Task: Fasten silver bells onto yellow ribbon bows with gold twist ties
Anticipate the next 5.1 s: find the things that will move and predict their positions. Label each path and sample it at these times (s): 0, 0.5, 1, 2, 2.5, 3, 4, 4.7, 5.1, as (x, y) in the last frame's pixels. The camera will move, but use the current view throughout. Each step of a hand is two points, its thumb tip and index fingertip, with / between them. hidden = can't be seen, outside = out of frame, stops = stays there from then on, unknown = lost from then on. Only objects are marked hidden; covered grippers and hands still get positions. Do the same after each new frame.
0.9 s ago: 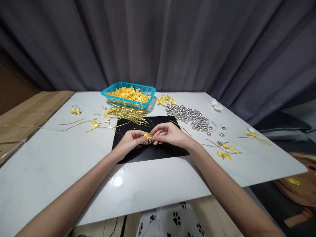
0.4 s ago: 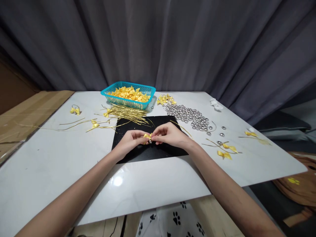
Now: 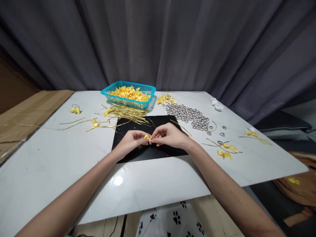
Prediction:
left hand: (152, 140)/(152, 138) (151, 141)/(150, 137) (151, 138)/(147, 134) (151, 135)/(141, 135) (149, 134)/(148, 130) (148, 134)/(148, 133) (150, 137)/(148, 134) stops
right hand: (150, 143)/(152, 141) (148, 142)/(152, 140) (149, 139)/(152, 139) (150, 135)/(150, 137) (151, 132)/(154, 134) (149, 134)/(151, 135) (149, 136)/(152, 138) stops

